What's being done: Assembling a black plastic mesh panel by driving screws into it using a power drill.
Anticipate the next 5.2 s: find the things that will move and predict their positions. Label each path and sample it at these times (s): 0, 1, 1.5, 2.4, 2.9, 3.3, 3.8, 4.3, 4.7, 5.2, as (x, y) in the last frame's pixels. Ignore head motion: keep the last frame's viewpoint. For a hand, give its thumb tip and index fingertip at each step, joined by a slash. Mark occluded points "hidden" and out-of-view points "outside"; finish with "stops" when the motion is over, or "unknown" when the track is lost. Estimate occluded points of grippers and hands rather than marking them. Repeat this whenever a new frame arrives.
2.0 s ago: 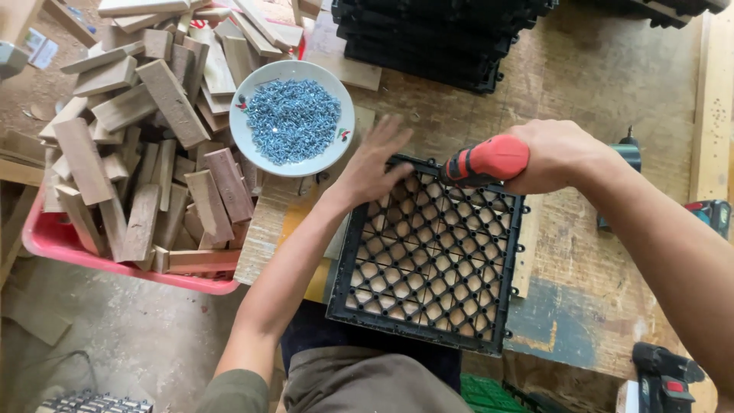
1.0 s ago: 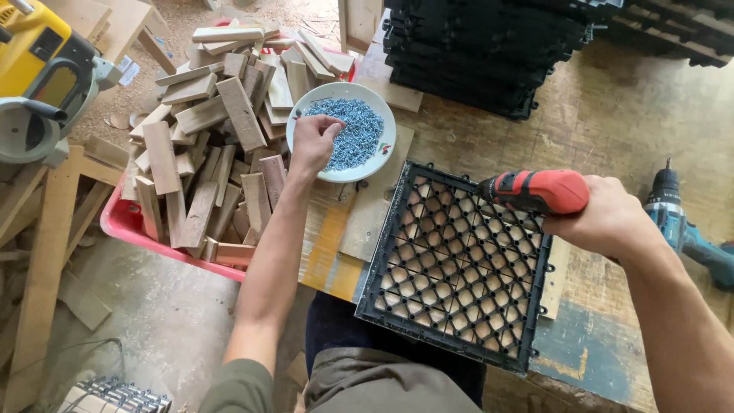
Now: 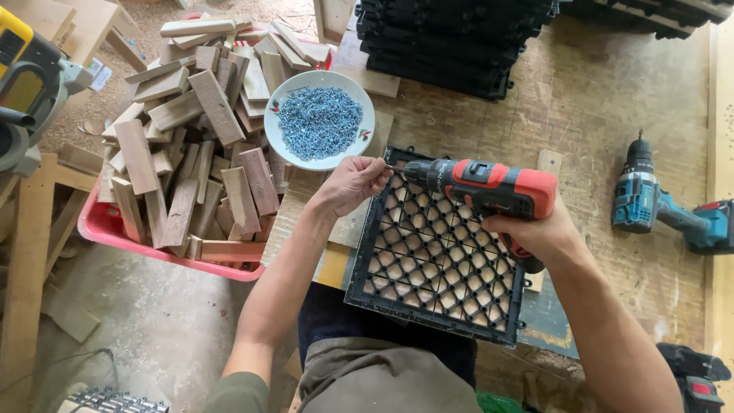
red and black cordless drill: (493, 188) (492, 186) (511, 146) (496, 133) (500, 135) (507, 136) (506, 137) (500, 138) (492, 130) (481, 122)
small silver screw: (384, 168) (397, 171) (431, 163) (422, 159) hidden hidden hidden hidden hidden hidden
left hand: (383, 157)/(388, 171) (400, 157)/(406, 174) (432, 207)/(412, 149) (433, 210)/(412, 149) (435, 171)/(433, 166) (433, 171)/(432, 164) (434, 172)/(432, 164) (440, 174)/(435, 167) (440, 174)/(435, 168) (438, 195)/(432, 154)
right hand: (484, 232)/(497, 207) (488, 224)/(494, 201) (524, 182)/(523, 166) (511, 169)/(518, 155) (515, 169)/(517, 156) (520, 171)/(522, 160) (520, 171)/(518, 157) (516, 172)/(515, 157) (510, 161)/(508, 149) (506, 147)/(491, 138)

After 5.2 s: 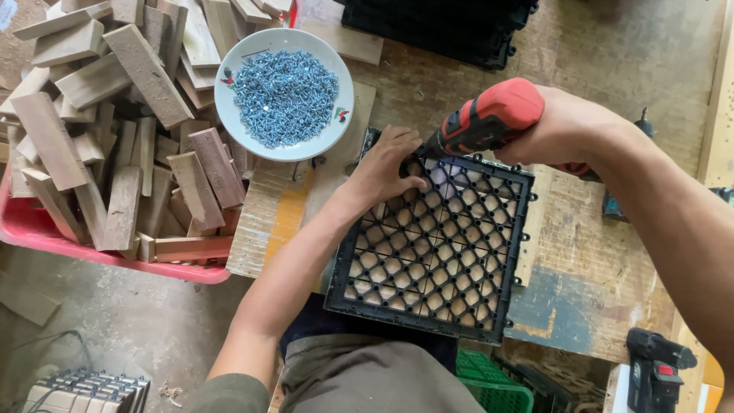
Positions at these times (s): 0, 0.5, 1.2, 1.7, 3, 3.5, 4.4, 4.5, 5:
red and black cordless drill: (487, 119) (476, 125) (538, 181) (454, 244) (533, 263) (515, 272) (513, 278) (513, 277) (521, 277)
small silver screw: hidden hidden hidden hidden (394, 173) (405, 191) (411, 209) (411, 208) (425, 216)
left hand: (427, 189)/(421, 140) (426, 183)/(421, 139) (353, 114)/(358, 92) (296, 113)/(289, 113) (388, 168)/(393, 178) (401, 179)/(404, 184) (412, 196)/(409, 212) (413, 194)/(409, 211) (431, 201)/(422, 220)
right hand: (515, 153)/(497, 139) (490, 166)/(497, 136) (521, 219)/(535, 198) (462, 267)/(470, 213) (503, 292)/(507, 271) (482, 304)/(490, 280) (479, 313)/(489, 288) (481, 312)/(491, 288) (504, 310)/(508, 295)

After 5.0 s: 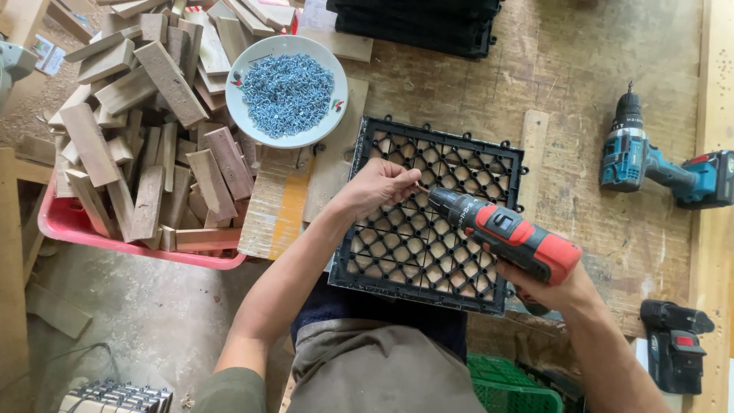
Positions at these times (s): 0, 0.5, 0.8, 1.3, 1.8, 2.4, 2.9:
red and black cordless drill: (513, 236) (534, 193) (515, 173) (484, 150) (487, 166) (497, 197) (495, 199)
small silver screw: (416, 185) (436, 188) (428, 180) (418, 177) hidden hidden hidden
left hand: (421, 169)/(414, 189) (409, 176)/(400, 167) (409, 182)/(402, 159) (410, 179)/(401, 161) (395, 156)/(396, 151) (383, 149)/(381, 161) (378, 154)/(388, 162)
right hand: (499, 270)/(502, 255) (542, 232)/(537, 212) (530, 207)/(536, 194) (509, 178)/(480, 168) (525, 182)/(517, 177) (493, 235)/(494, 215) (485, 239)/(492, 218)

